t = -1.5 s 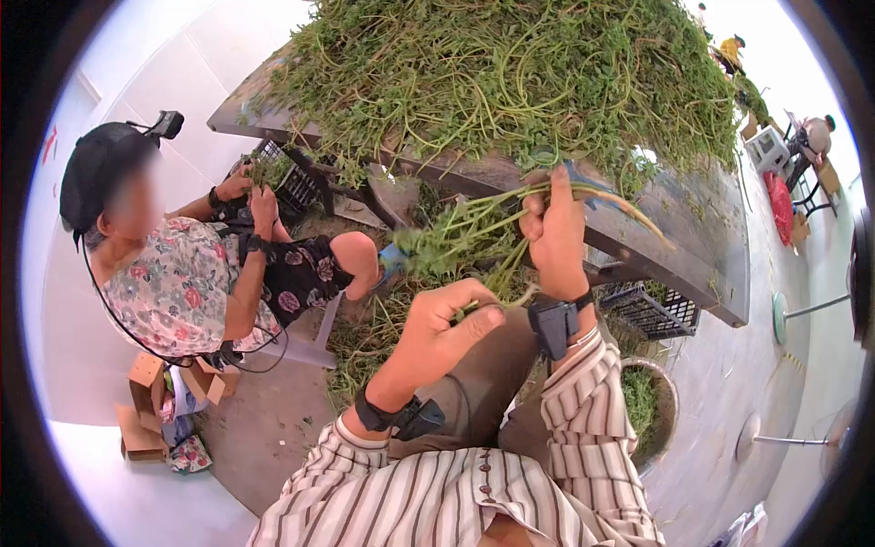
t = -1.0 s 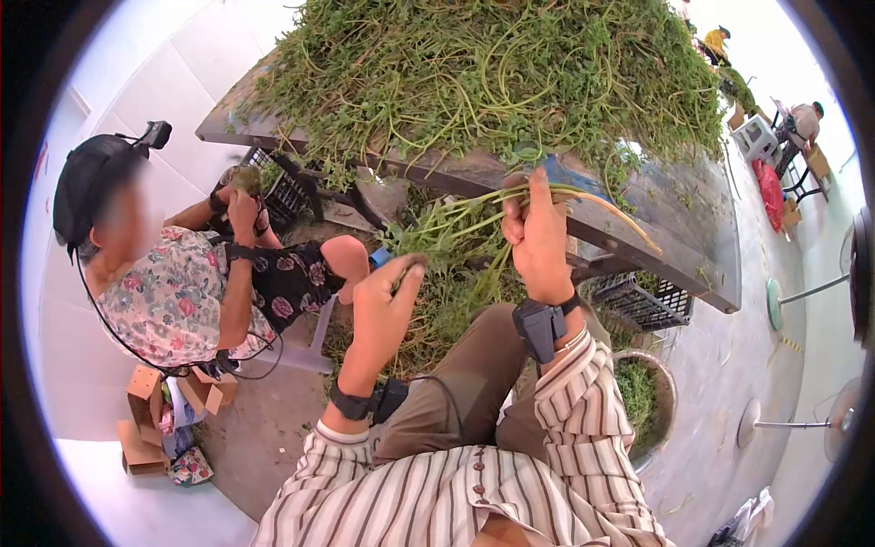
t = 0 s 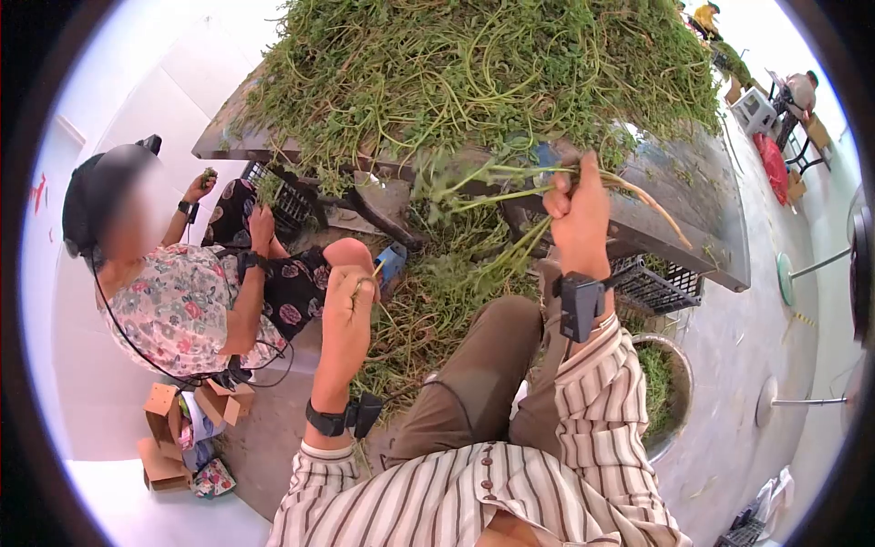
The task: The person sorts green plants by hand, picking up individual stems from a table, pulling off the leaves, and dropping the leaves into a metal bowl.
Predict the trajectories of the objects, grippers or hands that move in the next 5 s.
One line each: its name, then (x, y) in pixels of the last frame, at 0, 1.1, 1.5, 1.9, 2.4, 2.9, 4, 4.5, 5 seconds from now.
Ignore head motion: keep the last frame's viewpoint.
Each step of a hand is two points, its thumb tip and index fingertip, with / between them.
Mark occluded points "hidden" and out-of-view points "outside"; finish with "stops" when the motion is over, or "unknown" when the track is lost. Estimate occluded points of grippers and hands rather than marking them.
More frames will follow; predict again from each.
green plant stems with pale root: (550, 186) (521, 194) (568, 192) (516, 199) (514, 196) (551, 191) (547, 195) (539, 196) (538, 199)
handful of leafy sprigs: (369, 280) (405, 295) (320, 342) (370, 257) (436, 239) (331, 311) (373, 339) (380, 268) (443, 261)
left hand: (368, 282)/(371, 286) (414, 297)/(407, 295) (321, 322)/(329, 335) (369, 231)/(387, 229) (462, 239)/(456, 243) (331, 301)/(344, 297) (385, 345)/(377, 341) (382, 248)/(395, 249) (470, 264)/(466, 268)
right hand: (591, 155)/(568, 162) (542, 166)/(519, 185) (605, 160)/(588, 165) (538, 164)/(518, 183) (538, 162)/(518, 181) (594, 159)/(577, 168) (582, 159)/(568, 167) (572, 165)/(557, 169) (566, 163)/(553, 174)

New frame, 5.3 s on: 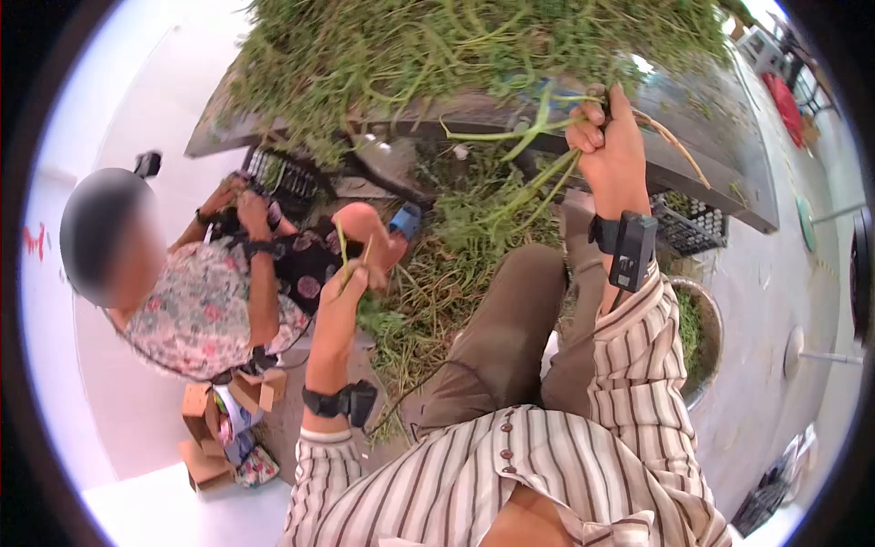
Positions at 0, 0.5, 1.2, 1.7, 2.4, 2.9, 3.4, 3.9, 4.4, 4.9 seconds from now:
green plant stems with pale root: (574, 134) (475, 154) (550, 129) (473, 169) (455, 165) (438, 160) (537, 119) (499, 153) (520, 136) (504, 152)
handful of leafy sprigs: (358, 280) (382, 209) (393, 280) (415, 215) (415, 232) (396, 226) (381, 284) (763, 261) hidden hidden
left hand: (364, 269)/(373, 276) (392, 195)/(404, 220) (406, 261)/(409, 275) (426, 208)/(434, 230) (425, 213)/(435, 212) (412, 244)/(383, 223) (403, 272)/(409, 266) (723, 332)/(746, 248) (424, 253)/(435, 235) (478, 239)/(468, 213)
right hand: (616, 93)/(598, 100) (452, 156)/(432, 167) (547, 99)/(537, 110) (433, 175)/(427, 196) (432, 184)/(431, 197) (404, 186)/(411, 197) (506, 108)/(501, 125) (503, 138)/(499, 145) (543, 101)/(529, 108) (525, 112)/(510, 120)

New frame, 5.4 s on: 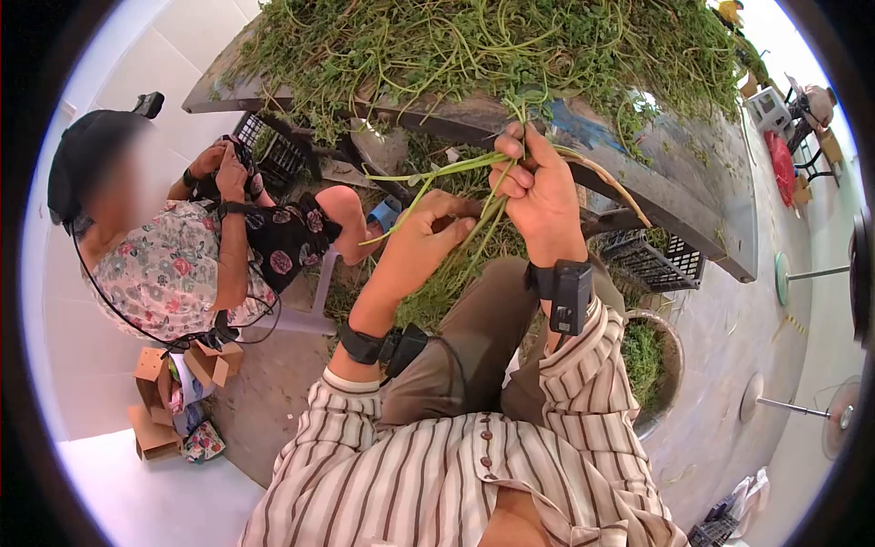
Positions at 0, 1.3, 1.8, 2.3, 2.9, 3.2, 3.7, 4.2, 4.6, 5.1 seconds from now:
green plant stems with pale root: (506, 164) (553, 151) (585, 155) (583, 153) (576, 152) (622, 159) (577, 158) (523, 155) (473, 162) (467, 167)
handful of green leaves: hidden hidden hidden hidden hidden (313, 341) (332, 238) (347, 184) (371, 151) (387, 119)
left hand: (469, 221)/(475, 208) (406, 272)/(404, 267) (294, 302)/(300, 303) (461, 235)/(463, 221) (432, 268)/(429, 263) (294, 292)/(299, 303) (287, 197)/(299, 209) (297, 151)/(313, 160) (328, 108)/(348, 118) (358, 91)/(379, 104)
right hand: (532, 126)/(520, 135) (584, 123)/(575, 127) (624, 130)/(618, 135) (620, 134)/(614, 140) (614, 129)/(610, 137) (665, 144)/(660, 145) (619, 132)/(607, 134) (542, 120)/(533, 129) (446, 171)/(439, 182) (448, 162)/(451, 177)

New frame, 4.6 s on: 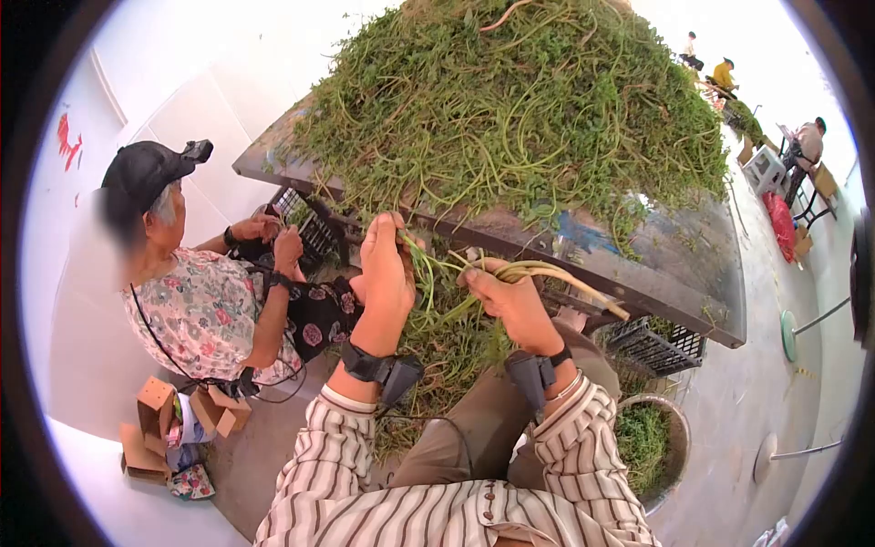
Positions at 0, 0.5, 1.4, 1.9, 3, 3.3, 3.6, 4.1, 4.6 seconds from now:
green plant stems with pale root: (495, 268) (490, 272) (490, 264) (479, 267) (525, 263) (527, 261) (531, 265) (567, 266) (555, 262)
handful of green leaves: (416, 253) (430, 228) (450, 258) hidden (490, 287) (483, 270) (428, 273) (456, 313) (516, 311)
left hand: (384, 213)/(399, 224) (409, 203)/(425, 215) (443, 227)/(455, 237) (459, 263)/(456, 255) (495, 297)/(488, 277) (479, 279)/(474, 274) (412, 235)/(420, 237) (466, 303)/(465, 314) (515, 314)/(515, 302)
right hand: (474, 275)/(468, 283) (475, 267)/(477, 280) (472, 267)/(471, 277) (467, 274)/(467, 284) (513, 259)/(506, 267) (513, 258)/(507, 269) (545, 248)/(538, 254) (594, 245)/(585, 247) (575, 238)/(567, 241)

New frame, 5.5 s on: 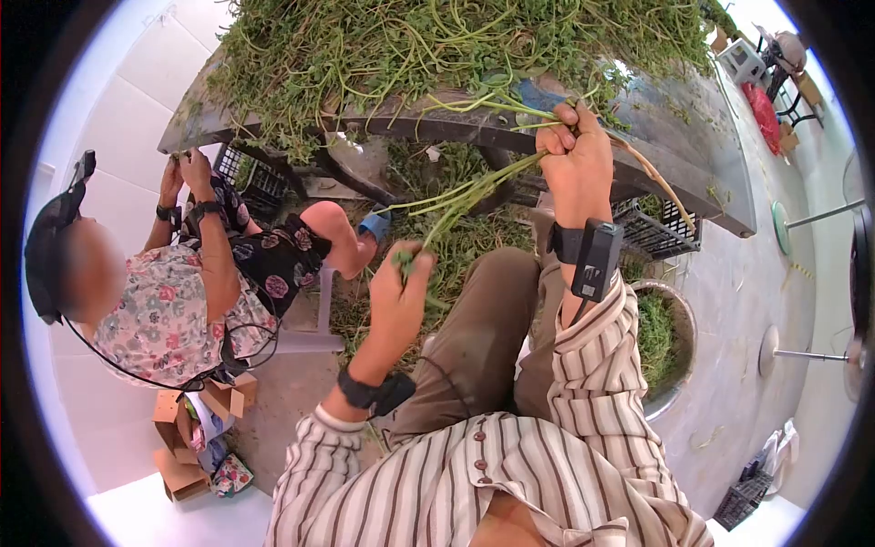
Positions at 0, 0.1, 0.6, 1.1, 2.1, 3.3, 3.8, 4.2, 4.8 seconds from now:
green plant stems with pale root: (550, 137) (547, 137) (527, 139) (595, 130) (448, 154) (497, 143) (476, 139) (455, 141) (418, 134)
handful of green leaves: (406, 260) (426, 241) (465, 201) (316, 297) (382, 201) (744, 246) hidden hidden hidden
left hand: (430, 261)/(428, 257) (446, 237)/(443, 228) (489, 200)/(487, 191) (324, 290)/(323, 289) (403, 189)/(409, 200) (698, 224)/(699, 170) (446, 176)/(436, 139) (443, 175)/(429, 140) (406, 156)/(398, 152)
right hand: (583, 105)/(578, 109) (580, 106)/(575, 110) (553, 105)/(545, 107) (636, 101)/(632, 106) (430, 145)/(409, 166) (482, 125)/(473, 140) (474, 126)/(458, 137) (447, 136)/(423, 146) (433, 149)/(419, 149)

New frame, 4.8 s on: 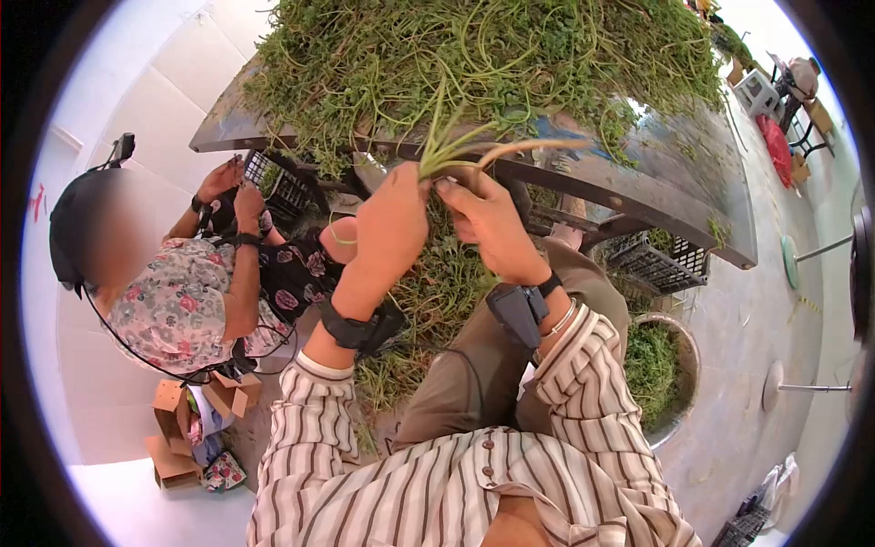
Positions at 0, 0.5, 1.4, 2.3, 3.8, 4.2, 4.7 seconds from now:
green plant stems with pale root: (435, 164) (342, 145) (336, 175) (383, 187) (417, 200) (443, 197) (592, 163)
left hand: (423, 184)/(415, 179) (330, 164)/(324, 166) (347, 178)/(362, 192) (385, 204)/(376, 209) (419, 213)/(423, 212) (421, 233)/(418, 216) (334, 287)/(340, 283)
right hand: (448, 180)/(435, 179) (456, 182)/(459, 202) (597, 140)/(581, 146) (466, 175)/(472, 196) (420, 205)/(409, 187) (450, 174)/(438, 184) (644, 168)/(632, 163)

